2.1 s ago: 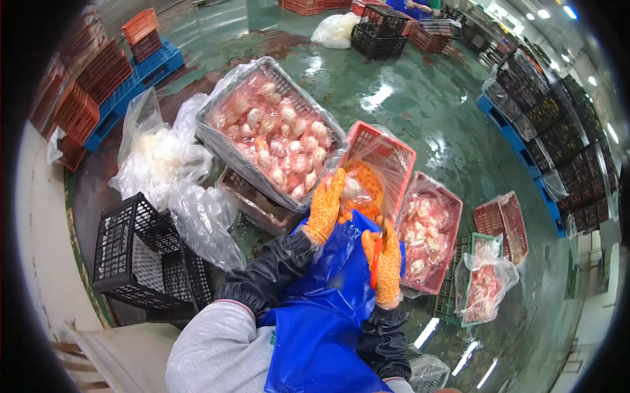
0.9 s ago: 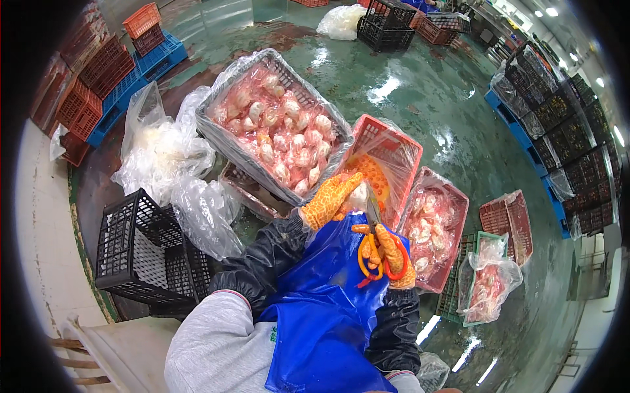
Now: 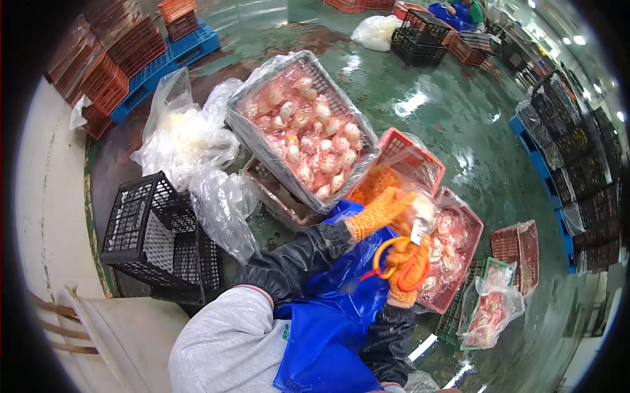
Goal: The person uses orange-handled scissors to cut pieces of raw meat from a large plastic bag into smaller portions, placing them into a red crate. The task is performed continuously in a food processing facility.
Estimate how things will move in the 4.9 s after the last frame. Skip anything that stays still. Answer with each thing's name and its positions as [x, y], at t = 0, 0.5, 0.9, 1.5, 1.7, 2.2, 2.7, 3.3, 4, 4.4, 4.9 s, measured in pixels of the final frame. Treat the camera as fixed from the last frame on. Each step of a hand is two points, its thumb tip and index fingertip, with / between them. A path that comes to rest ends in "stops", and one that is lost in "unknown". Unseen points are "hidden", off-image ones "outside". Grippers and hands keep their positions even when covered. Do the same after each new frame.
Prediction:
orange-handled scissors: [411, 248] [402, 267] [396, 252] [374, 225] [404, 241] [401, 250] [385, 246] [392, 246] [390, 231] [402, 239] [417, 267]
plastic-wrapped food piece: hidden hidden hidden [373, 193] [384, 209] [383, 200] [380, 198] [382, 201] [378, 182] [420, 204] hidden
left hand: [406, 205]/[404, 194] [341, 175]/[334, 172] [350, 187]/[340, 158] [366, 184]/[378, 180] [382, 201]/[395, 197] [380, 196]/[385, 209] [382, 196]/[385, 209] [382, 194]/[388, 203] [384, 190]/[387, 188] [380, 188]/[378, 186] [349, 155]/[338, 138]
right hand: [425, 240]/[403, 229] [415, 248]/[403, 239] [384, 246]/[390, 235] [376, 230]/[388, 215] [387, 236]/[404, 224] [388, 239]/[403, 226] [372, 244]/[383, 233] [403, 238]/[375, 237] [409, 221]/[383, 226] [415, 229]/[400, 220] [423, 258]/[418, 248]

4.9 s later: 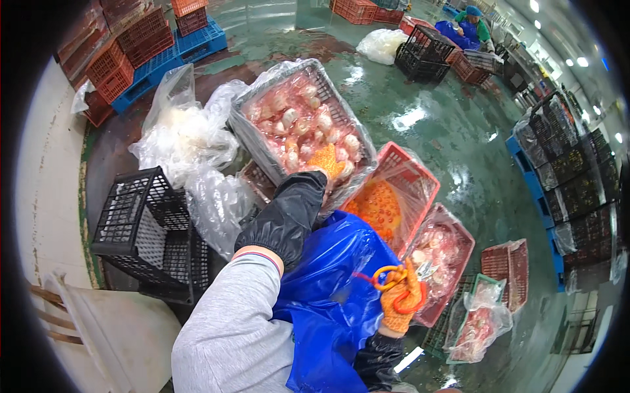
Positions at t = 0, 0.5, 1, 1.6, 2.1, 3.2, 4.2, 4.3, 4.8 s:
orange-handled scissors: [408, 280] [396, 283] [397, 274] [399, 251] [394, 252] [371, 270] [380, 257] [380, 254] [374, 241]
plastic-wrapped food piece: hidden hidden [366, 180] [376, 246] [365, 219] [367, 196] [377, 209] [377, 206] [366, 198]
left hand: [347, 166]/[337, 148] [344, 160]/[336, 152] [353, 188]/[355, 185] [363, 233]/[371, 227] [361, 208]/[370, 209] [363, 189]/[365, 194] [379, 201]/[380, 211] [380, 204]/[381, 205] [372, 204]/[372, 203]
right hand: [414, 272]/[409, 262] [401, 275]/[396, 264] [391, 264]/[399, 255] [388, 255]/[393, 241] [382, 249]/[406, 241] [360, 260]/[373, 247] [397, 250]/[361, 247] [399, 246]/[362, 240] [388, 229]/[357, 233]

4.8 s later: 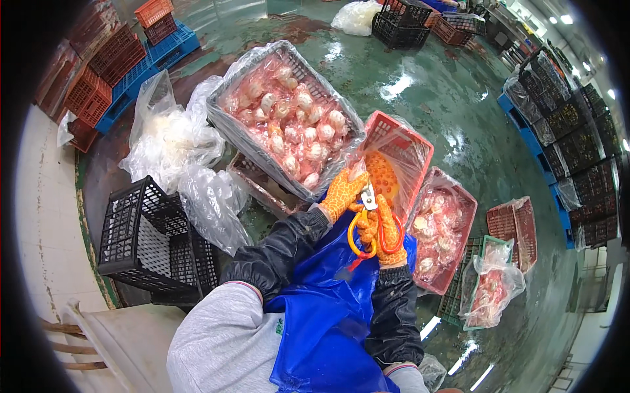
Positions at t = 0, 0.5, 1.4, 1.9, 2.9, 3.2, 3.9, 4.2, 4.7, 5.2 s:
orange-handled scissors: [372, 214] [411, 259] [403, 227] [417, 224] [379, 238] [383, 233] [385, 223] [382, 215] [409, 258] [403, 268]
plastic-wrapped food piece: hidden hidden [351, 159] [387, 220] [377, 189] [379, 191] [378, 173] [369, 171] hidden hidden
left hand: [365, 176]/[365, 176] [324, 149]/[307, 135] [342, 169]/[346, 163] [380, 209]/[385, 212] [373, 191]/[376, 186] [376, 195]/[376, 191] [378, 177]/[382, 175] [376, 179]/[376, 170] [344, 178]/[327, 154] [331, 165]/[324, 159]
right hand: [385, 199]/[354, 208] [413, 249]/[412, 238] [397, 215]/[415, 200] [402, 221]/[410, 211] [366, 233]/[376, 219] [367, 232]/[377, 220] [402, 212]/[368, 213] [395, 199]/[366, 206] [411, 250]/[412, 236] [407, 264]/[399, 252]

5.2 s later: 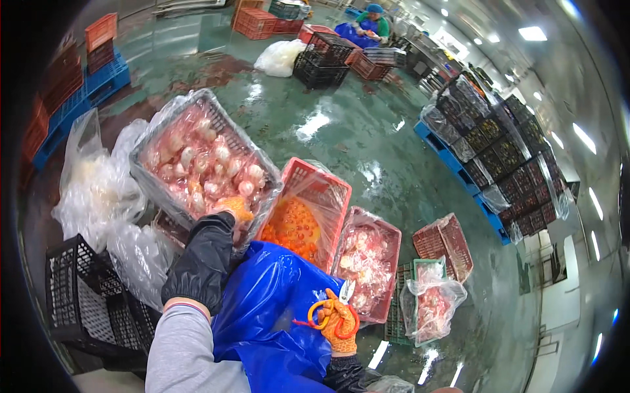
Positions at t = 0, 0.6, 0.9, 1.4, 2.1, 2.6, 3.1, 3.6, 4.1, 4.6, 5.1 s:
orange-handled scissors: [337, 309] [332, 304] [331, 295] [352, 276] [332, 287] [323, 291] [318, 294] [309, 291] [312, 288] [302, 272] [337, 288]
plastic-wrapped food piece: hidden [232, 216] [269, 218] [318, 280] [293, 271] [300, 288] [285, 230] [293, 236] [290, 243] [286, 223] hidden
left hand: [248, 217]/[241, 211] [229, 209]/[232, 200] [259, 208]/[274, 209] [309, 281]/[315, 277] [298, 273]/[302, 278] [311, 291]/[316, 282] [280, 233]/[283, 221] [290, 241]/[291, 236] [295, 242]/[300, 248] [296, 233]/[288, 232] [276, 238]/[261, 212]
right hand: [340, 304]/[329, 294] [333, 298]/[322, 288] [331, 289]/[319, 282] [333, 277]/[340, 263] [319, 286]/[324, 273] [311, 295]/[314, 280] [304, 295]/[311, 278] [293, 294]/[298, 281] [306, 289]/[297, 286] [310, 256]/[290, 266] [338, 281]/[332, 270]

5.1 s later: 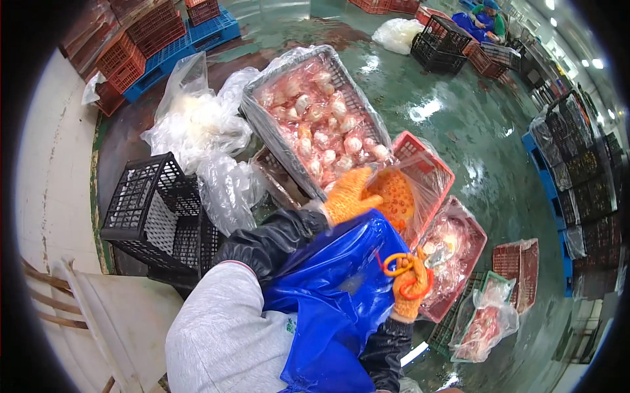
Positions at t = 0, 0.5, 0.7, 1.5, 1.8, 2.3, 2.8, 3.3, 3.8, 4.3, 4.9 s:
orange-handled scissors: [415, 267] [411, 273] [410, 273] [395, 251] [399, 254] [412, 253] [388, 262] [394, 255] [393, 253] [396, 243] [402, 245]
plastic-wrapped food piece: hidden hidden hidden [382, 251] [378, 254] [394, 257] [394, 199] [396, 214] [395, 209] [390, 192] [410, 200]
left hand: [375, 200]/[368, 171] [322, 183]/[316, 168] [333, 193]/[328, 183] [387, 232]/[379, 262] [389, 248]/[373, 264] [396, 251]/[400, 256] [390, 200]/[394, 201] [398, 216]/[401, 210] [396, 203]/[398, 215] [395, 198]/[398, 199] [409, 208]/[408, 211]
right hand: [419, 260]/[417, 248] [414, 268]/[410, 256] [413, 269]/[410, 257] [384, 248]/[394, 237] [388, 254]/[396, 242] [398, 254]/[413, 241] [372, 257]/[387, 245] [382, 250]/[385, 241] [405, 250]/[378, 245] [414, 240]/[382, 234] [415, 239]/[399, 233]

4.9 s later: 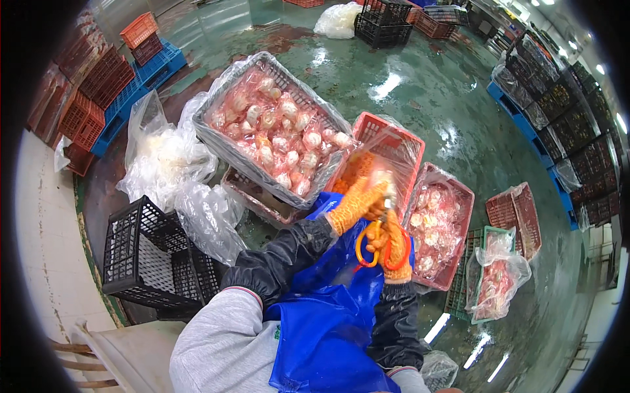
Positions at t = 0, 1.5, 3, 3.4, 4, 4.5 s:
orange-handled scissors: [385, 226] [388, 203] [378, 239] [380, 238] [379, 231] [373, 217]
plastic-wrapped food piece: [342, 140] [380, 182] [372, 195] [376, 193] [371, 187] [358, 169]
left hand: [382, 189]/[383, 191] [372, 171]/[384, 165] [373, 195]/[368, 182] [373, 198]/[369, 186] [369, 183]/[372, 188] [368, 177]/[364, 177]
right hand: [395, 217]/[379, 215] [388, 218]/[406, 200] [360, 242]/[371, 226] [364, 238]/[368, 228] [398, 223]/[358, 226] [386, 201]/[357, 214]

